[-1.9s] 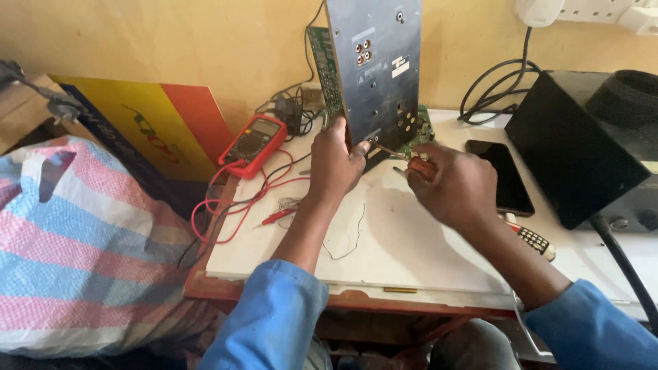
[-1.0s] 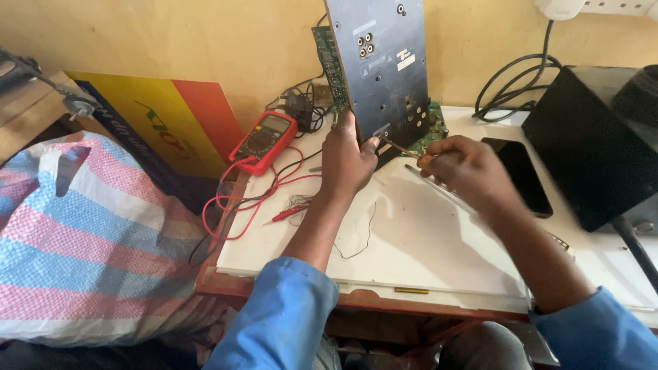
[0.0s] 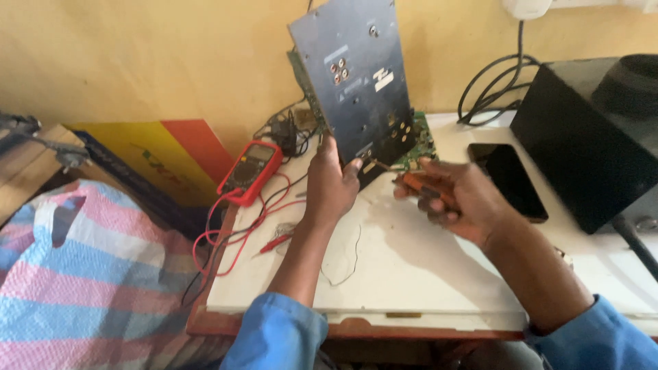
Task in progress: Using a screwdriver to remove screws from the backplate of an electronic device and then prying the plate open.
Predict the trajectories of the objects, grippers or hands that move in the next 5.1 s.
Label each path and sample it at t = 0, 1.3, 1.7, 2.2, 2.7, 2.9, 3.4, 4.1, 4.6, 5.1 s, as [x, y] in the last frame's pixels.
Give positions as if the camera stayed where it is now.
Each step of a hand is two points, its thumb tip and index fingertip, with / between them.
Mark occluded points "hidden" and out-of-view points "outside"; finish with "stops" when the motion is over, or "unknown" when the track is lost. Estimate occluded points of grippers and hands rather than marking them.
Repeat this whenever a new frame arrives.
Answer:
dark metal backplate with attached circuit board: [358, 90] [409, 95] [388, 93] [379, 94] [379, 96] [378, 95] [383, 97] [371, 96] [380, 98] [379, 97]
orange-handled screwdriver: [411, 181] [403, 220] [405, 194] [410, 184] [415, 186] [414, 186] [419, 192] [421, 180] [421, 184] [416, 192]
left hand: [354, 160]/[339, 139] [379, 166]/[365, 139] [370, 161]/[354, 132] [365, 158]/[350, 136] [364, 158]/[350, 133] [364, 158]/[349, 134] [366, 159]/[351, 130] [362, 158]/[349, 143] [365, 159]/[354, 144] [362, 159]/[354, 147]
right hand: [424, 163]/[405, 181] [383, 190]/[379, 198] [402, 194]/[394, 177] [415, 198]/[410, 179] [421, 197]/[409, 176] [421, 198]/[409, 177] [419, 175]/[403, 196] [431, 167]/[420, 173] [418, 192]/[413, 173] [420, 183]/[404, 202]

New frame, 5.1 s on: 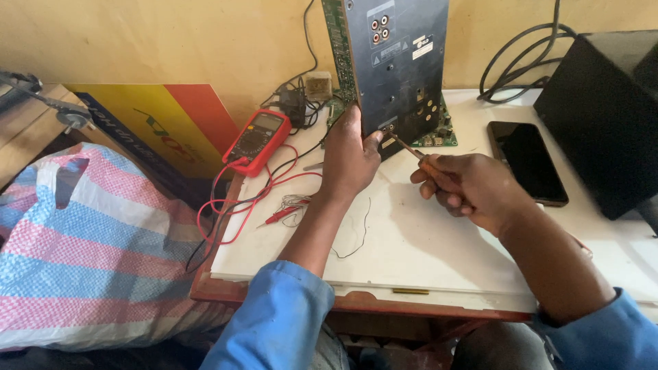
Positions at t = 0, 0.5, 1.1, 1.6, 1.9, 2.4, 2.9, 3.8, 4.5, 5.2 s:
right hand: [434, 159]/[416, 178] [446, 151]/[437, 147] [433, 162]/[435, 147] [437, 153]/[439, 167] [426, 165]/[438, 148] [429, 162]/[436, 150] [431, 157]/[439, 157] [438, 152]/[441, 161] [427, 165]/[439, 147] [434, 150]/[439, 176]

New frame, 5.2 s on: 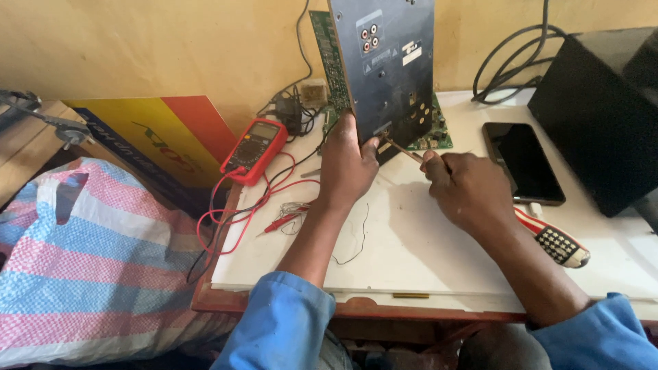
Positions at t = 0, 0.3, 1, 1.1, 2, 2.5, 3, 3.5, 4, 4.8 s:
dark metal backplate with attached circuit board: [387, 72] [390, 71] [390, 71] [390, 70] [390, 67] [396, 69] [401, 71] stops
right hand: [430, 153]/[436, 179] [418, 164]/[435, 165] [424, 166]/[434, 157] [419, 169]/[436, 157] [423, 172]/[432, 152] [426, 165]/[442, 167] [431, 162]/[440, 173] [425, 162]/[433, 168] [425, 171]/[431, 162] [416, 175]/[421, 163]

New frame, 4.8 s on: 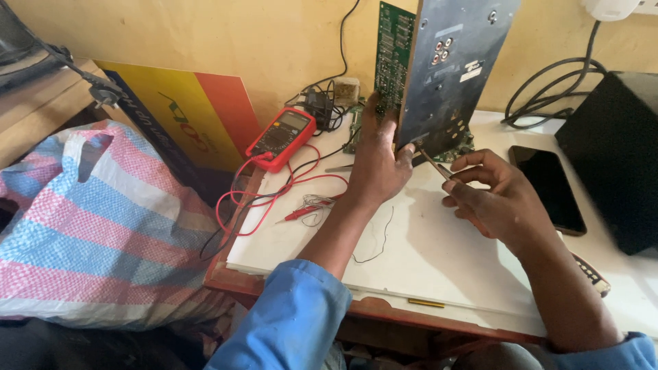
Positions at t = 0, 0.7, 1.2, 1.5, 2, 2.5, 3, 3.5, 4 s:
orange-handled screwdriver: [455, 185] [452, 186] [452, 192] [453, 200] [435, 209] stops
left hand: [409, 147]/[400, 107] [410, 133]/[400, 107] stops
right hand: [446, 185]/[452, 174] [448, 187]/[454, 181] [446, 195]/[454, 185] [437, 165]/[445, 170] [421, 149]/[422, 156] [423, 150]/[422, 154] [422, 154]/[421, 162] [427, 145]/[419, 164] [428, 149]/[419, 168]

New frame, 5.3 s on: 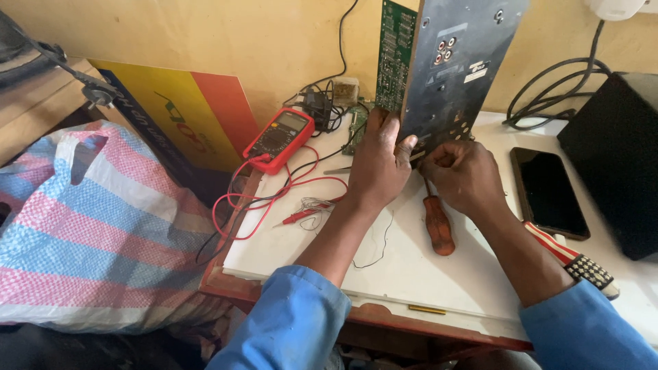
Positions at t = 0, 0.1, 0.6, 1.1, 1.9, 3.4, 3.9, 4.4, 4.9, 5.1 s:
dark metal backplate with attached circuit board: [452, 80] [457, 80] [456, 80] [464, 85] [464, 82] [440, 69] stops
orange-handled screwdriver: [435, 212] [435, 212] [435, 212] [435, 212] [435, 212] [494, 144] [488, 118] [484, 117] [484, 119] [491, 117]
left hand: [414, 137]/[404, 115] [414, 137]/[405, 115] [416, 141]/[409, 122] [423, 142]/[416, 134] [421, 141]/[413, 134] [430, 36]/[421, 20] [423, 40]/[410, 22] [419, 41]/[408, 14] [421, 40]/[419, 18] [436, 27]/[426, 21]
right hand: [432, 166]/[429, 167] [432, 164]/[428, 164] [499, 120]/[489, 119] outside [622, 130]/[623, 132] [496, 156]/[494, 139] [491, 122]/[491, 111] [484, 121]/[487, 110] [500, 111]/[490, 114] [523, 103]/[492, 113]

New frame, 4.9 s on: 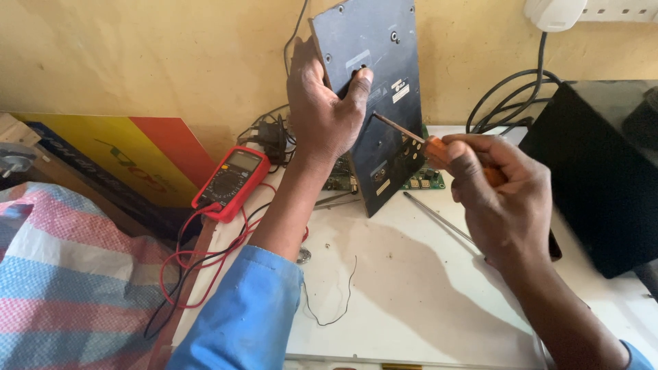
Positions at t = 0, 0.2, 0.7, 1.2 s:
orange-handled screwdriver: [436, 150] [444, 146] [442, 140] [424, 133]
left hand: [359, 72]/[353, 49] [371, 58]/[361, 52] [373, 31]/[366, 55] [355, 41]/[351, 22]
right hand: [450, 145]/[441, 146] [472, 133]/[444, 143] [463, 129]/[442, 139] [424, 134]/[411, 141]

